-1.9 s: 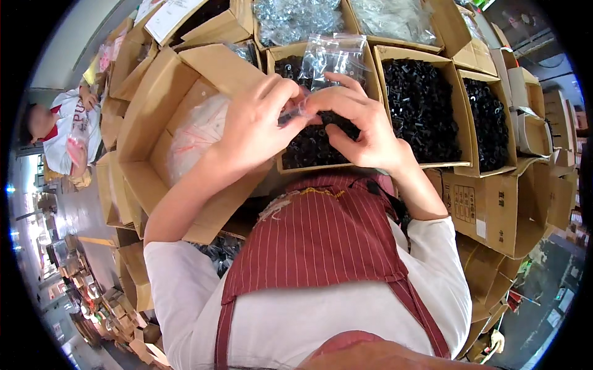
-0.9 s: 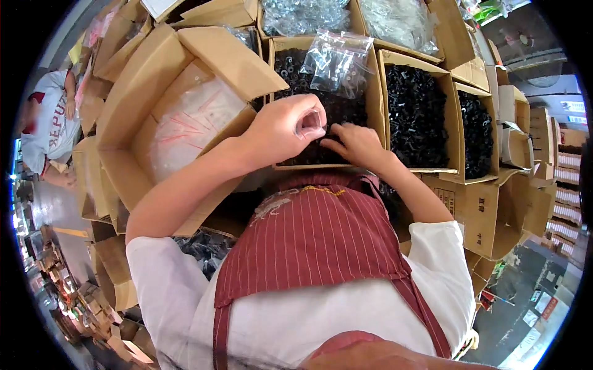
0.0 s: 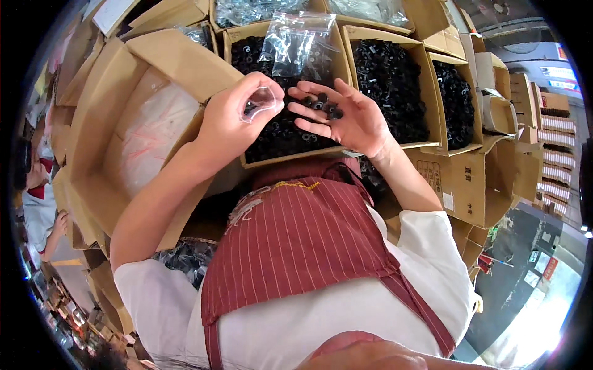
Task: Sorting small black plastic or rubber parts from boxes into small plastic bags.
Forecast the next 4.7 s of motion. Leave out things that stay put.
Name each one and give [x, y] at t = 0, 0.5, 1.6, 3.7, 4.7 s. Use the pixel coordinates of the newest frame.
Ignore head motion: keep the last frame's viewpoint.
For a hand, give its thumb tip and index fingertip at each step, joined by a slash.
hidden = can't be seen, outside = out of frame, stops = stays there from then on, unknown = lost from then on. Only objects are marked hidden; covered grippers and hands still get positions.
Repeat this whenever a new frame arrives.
small clear zip bag: [260, 103] [260, 106] [263, 106] [263, 114] [297, 42]
handful of black plastic rings: [322, 105] [322, 107] [328, 101] [266, 116] hidden
left hand: [279, 107]/[278, 98] [279, 108]/[278, 99] [280, 111]/[277, 98] [293, 128]/[297, 98] [147, 86]/[140, 81]
right hand: [342, 79]/[303, 85] [345, 127]/[300, 87] [341, 87]/[303, 79] [301, 105]/[289, 103] [316, 39]/[312, 24]

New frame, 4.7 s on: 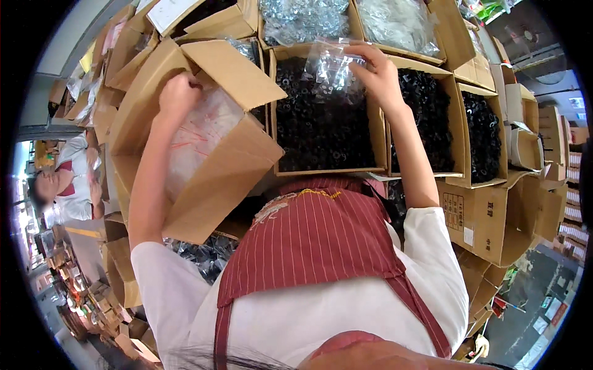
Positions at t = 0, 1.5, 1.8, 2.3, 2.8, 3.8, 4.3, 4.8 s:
small clear zip bag: hidden [314, 146] [320, 138] [322, 130] [329, 135] [305, 114] [300, 112] [294, 112]
left hand: [197, 87]/[190, 82] [316, 122]/[303, 121] [319, 123]/[314, 118] [330, 140]/[317, 122] [331, 147]/[331, 109] [313, 127]/[313, 114] [316, 123]/[313, 114] [314, 119]/[313, 112]
right hand: [352, 65]/[349, 51] [327, 139]/[321, 107] [331, 142]/[326, 108] [352, 135]/[335, 120] [359, 167]/[331, 139] [319, 146]/[331, 129] [331, 127]/[343, 126] [363, 110]/[339, 113]

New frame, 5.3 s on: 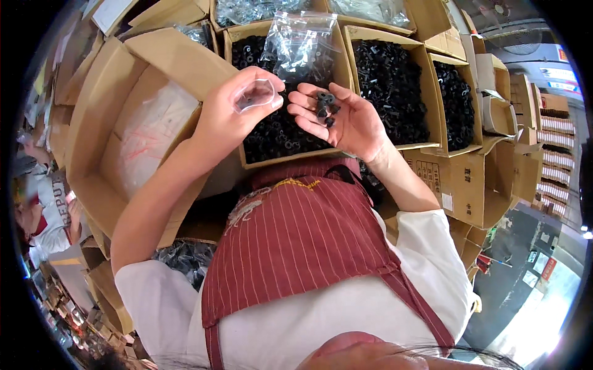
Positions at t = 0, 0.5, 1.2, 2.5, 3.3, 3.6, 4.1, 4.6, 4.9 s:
small clear zip bag: [255, 96] [253, 94] [252, 94] [271, 115] [250, 110] [294, 99] [300, 47] [303, 46] [322, 40]
small clear zip bag: hidden hidden hidden hidden hidden hidden hidden [160, 89] [183, 85]
handful of black plastic rings: [325, 107] [319, 111] [317, 112] [325, 91] [264, 109] [297, 121] hidden hidden hidden
left hand: [280, 101]/[279, 91] [276, 97]/[278, 85] [273, 97]/[277, 83] [293, 126]/[289, 109] [294, 123]/[291, 94] [266, 94]/[273, 64] [160, 99]/[154, 88] [133, 66]/[134, 65] [158, 50]/[164, 42]
right hand: [337, 82]/[300, 87] [335, 98]/[293, 93] [339, 109]/[292, 95] [317, 42]/[315, 85] [288, 96]/[264, 99] [333, 83]/[325, 73] [331, 58]/[327, 50] [343, 47]/[336, 36] [268, 109]/[266, 33]

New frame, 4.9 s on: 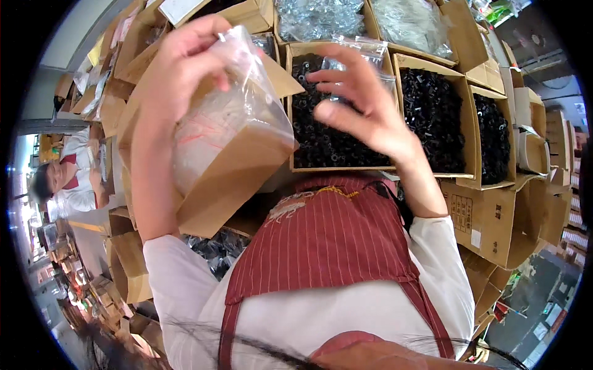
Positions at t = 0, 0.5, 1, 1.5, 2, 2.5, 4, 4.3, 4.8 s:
small clear zip bag: [252, 83] [309, 75] [323, 129] [329, 129] [316, 108] [309, 105] [312, 115] [312, 116] [316, 119]
left hand: [235, 49]/[239, 45] [284, 67]/[271, 52] [312, 99]/[314, 90] [331, 112]/[321, 104] [327, 124]/[320, 97] [322, 116]/[317, 97] [330, 123]/[330, 112] [331, 123]/[330, 113] [332, 128]/[333, 114]
right hand: [322, 117]/[325, 52] [331, 91]/[324, 79] [336, 105]/[341, 75] [330, 146]/[322, 113] [367, 132]/[338, 119] [339, 122]/[340, 111] [381, 117]/[353, 105] [381, 134]/[351, 105] [369, 120]/[353, 106]

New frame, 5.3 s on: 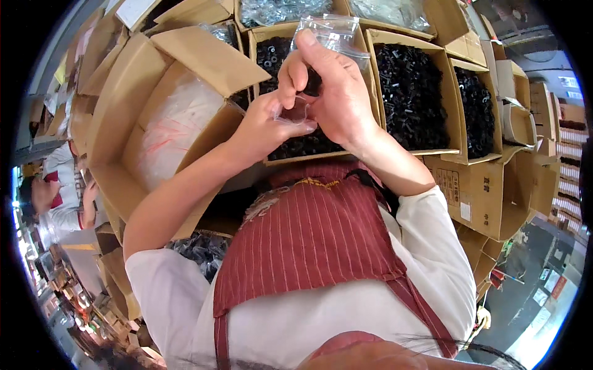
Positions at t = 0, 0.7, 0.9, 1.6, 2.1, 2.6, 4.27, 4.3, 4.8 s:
small clear zip bag: [293, 111] [291, 101] [286, 99] [284, 105] [273, 95] [278, 102] [322, 51] stops
handful of black plastic rings: [312, 83] [286, 108] [283, 106] [285, 130] [285, 124] [285, 131] hidden hidden hidden
left hand: [311, 131]/[313, 104] [314, 114]/[315, 87] [311, 111]/[312, 90] [301, 94]/[317, 76] [259, 58]/[298, 41] [267, 61]/[308, 50] [165, 102]/[161, 96] [167, 98]/[162, 90] [181, 96]/[175, 89]
right hand: [312, 35]/[304, 82] [327, 96]/[298, 67] [329, 86]/[309, 55] [327, 91]/[300, 44] [314, 142]/[288, 124] [303, 127]/[287, 127] [354, 85]/[341, 76] [353, 85]/[340, 77] [341, 74]/[333, 60]

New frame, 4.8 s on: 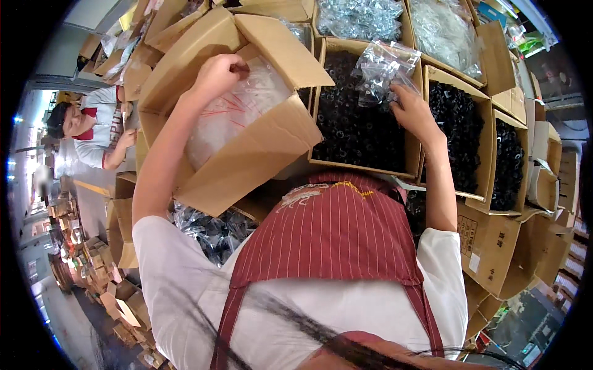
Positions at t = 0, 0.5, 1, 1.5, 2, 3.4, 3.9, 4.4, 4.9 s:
small clear zip bag: hidden [317, 93] [351, 139] [346, 156] [349, 135] [351, 121] [333, 108] stops
handful of black plastic rings: hidden hidden hidden hidden hidden hidden [387, 127] [387, 129] [392, 142]
left hand: [247, 76]/[243, 68] [312, 46]/[316, 37] [352, 129]/[356, 100] [352, 147]/[340, 143] [354, 144]/[342, 133] [358, 134]/[355, 124] [352, 119]/[355, 111] stops
right hand: [396, 101]/[392, 86] [333, 118]/[329, 72] [370, 133]/[368, 115] [354, 173]/[351, 143] [390, 151]/[392, 122] [376, 124]/[385, 136] [412, 110]/[378, 105] [399, 133]/[376, 105] [384, 121]/[378, 127]

